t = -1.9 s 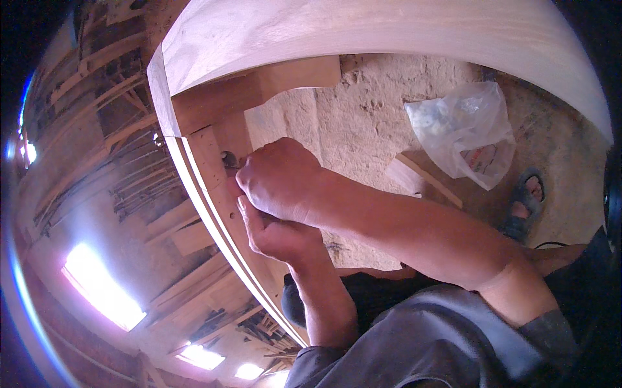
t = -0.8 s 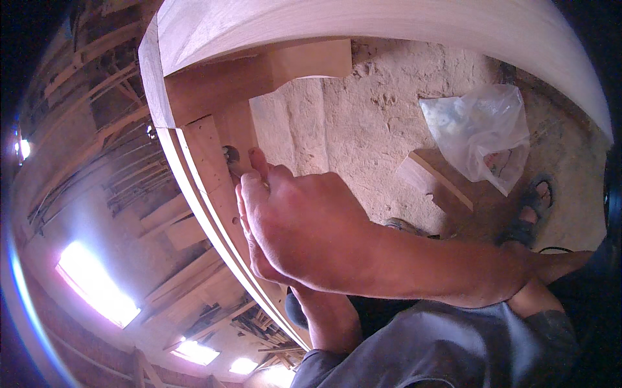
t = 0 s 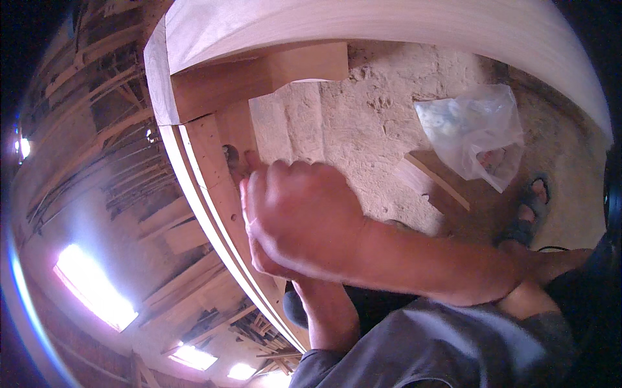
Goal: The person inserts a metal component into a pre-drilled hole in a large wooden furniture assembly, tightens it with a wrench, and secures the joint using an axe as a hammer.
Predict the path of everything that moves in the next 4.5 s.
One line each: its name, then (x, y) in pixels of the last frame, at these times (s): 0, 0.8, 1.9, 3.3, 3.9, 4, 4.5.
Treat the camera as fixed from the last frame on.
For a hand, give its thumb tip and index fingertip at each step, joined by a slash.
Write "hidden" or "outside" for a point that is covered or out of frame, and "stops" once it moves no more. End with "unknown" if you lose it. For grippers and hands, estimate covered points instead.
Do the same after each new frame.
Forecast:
metal ratchet wrench: (243, 175) (278, 163) (240, 171) (287, 138) (288, 131) (301, 114) (301, 122)
left hand: (260, 205)/(255, 163) (275, 196)/(254, 166) (252, 213)/(243, 174) (268, 198)/(261, 158) (271, 197)/(268, 154) (278, 183)/(277, 135) (277, 170)/(281, 129)
right hand: (265, 199)/(273, 190) (310, 174)/(313, 167) (263, 210)/(262, 179) (308, 145)/(301, 135) (320, 146)/(308, 134) (321, 128)/(314, 118) (316, 136)/(303, 125)

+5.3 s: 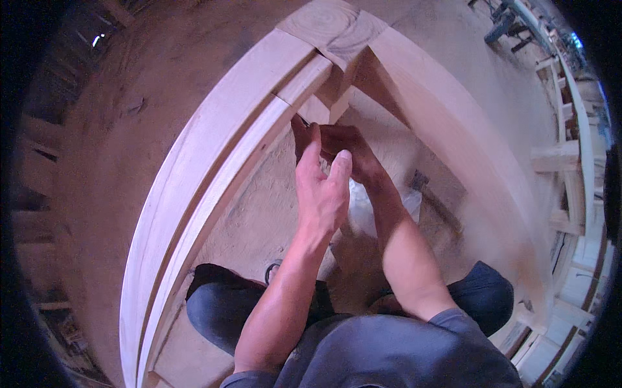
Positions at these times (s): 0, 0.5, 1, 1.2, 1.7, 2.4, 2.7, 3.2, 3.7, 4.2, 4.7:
metal ratchet wrench: (309, 126) (308, 127) (302, 130) (294, 134) (310, 136) (320, 132) (313, 133) (317, 131) (322, 135) (323, 136) (317, 136)
left hand: (345, 156)/(314, 124) (322, 163)/(308, 131) (319, 158)/(315, 135) (297, 166)/(301, 138) (317, 166)/(321, 144) (324, 148)/(331, 132) (330, 156)/(333, 140) (330, 146)/(336, 139) (323, 151)/(337, 139) (332, 152)/(345, 142) (330, 157)/(339, 142)
right hand: (321, 139)/(309, 134) (319, 149)/(310, 131) (311, 149)/(305, 132) (314, 162)/(306, 141) (327, 157)/(321, 139) (331, 149)/(322, 134) (318, 151)/(311, 134) (323, 147)/(316, 134) (332, 149)/(323, 133) (340, 152)/(331, 140) (330, 161)/(328, 152)

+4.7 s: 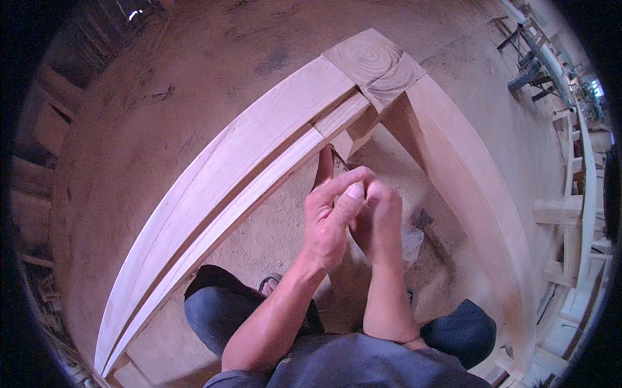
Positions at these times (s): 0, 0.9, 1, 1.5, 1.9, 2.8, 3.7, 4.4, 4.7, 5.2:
metal ratchet wrench: (344, 164) (367, 161) (352, 162) (359, 163) (347, 164) (354, 163) (328, 216) (330, 225) stops
axe with wooden handle: (433, 238) (433, 238) (433, 238) (433, 238) (433, 238) (433, 238) (433, 238) (430, 238) (432, 244) (428, 187)
left hand: (357, 189)/(366, 175) (369, 189)/(376, 187) (371, 187)/(378, 186) (368, 188)/(380, 187) (355, 184)/(363, 181) (374, 194)/(378, 188) (349, 115)/(354, 70) (250, 187)/(259, 175) (244, 171)/(233, 161) (247, 161)/(238, 156)
right hand: (352, 190)/(352, 181) (352, 176)/(350, 164) (351, 175)/(349, 162) (368, 182)/(366, 174) (350, 175)/(347, 167) (359, 182)/(356, 174) (335, 221)/(335, 224) (425, 236)/(432, 232) (427, 252)/(430, 254) (445, 249)/(459, 231)

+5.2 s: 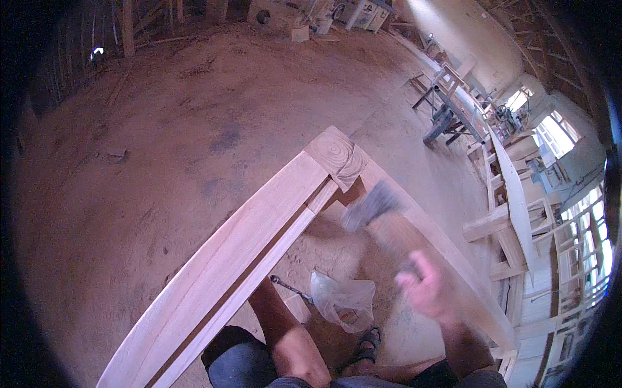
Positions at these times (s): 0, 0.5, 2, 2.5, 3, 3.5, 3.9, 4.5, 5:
axe with wooden handle: (392, 233) (396, 148) (358, 236) (350, 170) (387, 165) (361, 156) (341, 155) (376, 163) (355, 170)
left hand: (219, 238)/(206, 233) (223, 236)/(213, 233) (326, 185)/(315, 159) (301, 197)/(270, 172) (309, 192)/(303, 157) (311, 192)/(283, 170) (313, 191)/(279, 174) (311, 190)/(312, 158) (314, 189)/(311, 158)
right hand: (403, 272)/(409, 259) (395, 198)/(408, 194) (350, 260)/(356, 259) (361, 210)/(354, 172) (385, 208)/(395, 171) (369, 208)/(367, 170) (355, 195)/(353, 156) (384, 200)/(392, 164) (377, 213)/(370, 177)

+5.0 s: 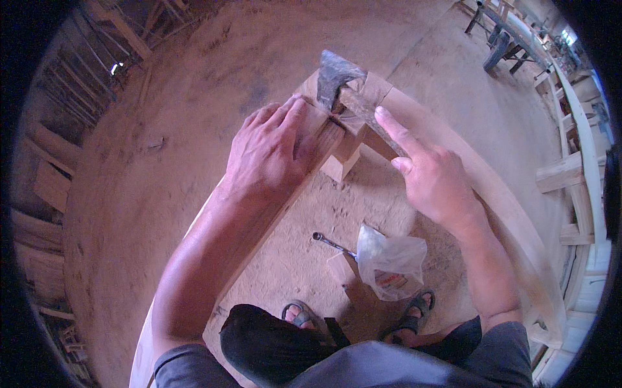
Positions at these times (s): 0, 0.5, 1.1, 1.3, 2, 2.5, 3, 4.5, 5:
metal ratchet wrench: (336, 246) (336, 246) (336, 246) (336, 246) (337, 243) (348, 234) (330, 203) (330, 180) (342, 184)
axe with wooden handle: (360, 105) (362, 91) (382, 118) (399, 189) (408, 224) stops
left hand: (308, 139)/(300, 102) (309, 142)/(285, 91) (302, 112)/(287, 124) (308, 93)/(299, 117) (286, 88)/(272, 99) (340, 226)/(351, 200) (318, 204)/(299, 178) (310, 205)/(315, 181) (323, 200)/(343, 188)
right hand: (404, 161)/(383, 112) (407, 159)/(388, 102) (398, 177)/(399, 134) (412, 225)/(411, 199) (346, 248)/(346, 245) (342, 246)/(343, 240) (323, 218)/(319, 211) (321, 217)/(324, 205) (325, 214)/(332, 204)

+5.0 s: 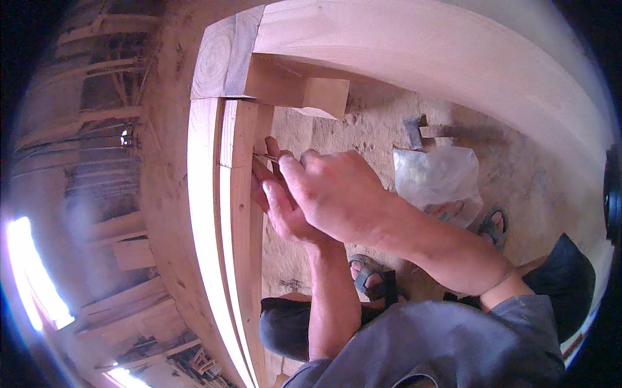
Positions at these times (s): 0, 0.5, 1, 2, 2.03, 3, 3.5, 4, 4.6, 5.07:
metal ratchet wrench: (275, 158) (290, 146) (295, 142) (302, 152) (301, 153) (302, 150) (311, 144) (323, 134) (318, 149) (281, 163)
left hand: (269, 184)/(276, 164) (277, 169)/(248, 147) (282, 164)/(251, 143) (270, 190)/(281, 157) (270, 191)/(281, 158) (303, 181)/(309, 154) (313, 177)/(318, 152) (340, 165)/(338, 142) (319, 184)/(288, 152) (283, 194)/(274, 163)
right hand: (287, 193)/(297, 173) (317, 166)/(301, 147) (316, 160)/(309, 143) (313, 170)/(302, 151) (312, 170)/(301, 152) (314, 173)/(322, 163) (322, 162)/(327, 154) (337, 155)/(344, 150) (346, 162)/(338, 157) (298, 194)/(308, 184)

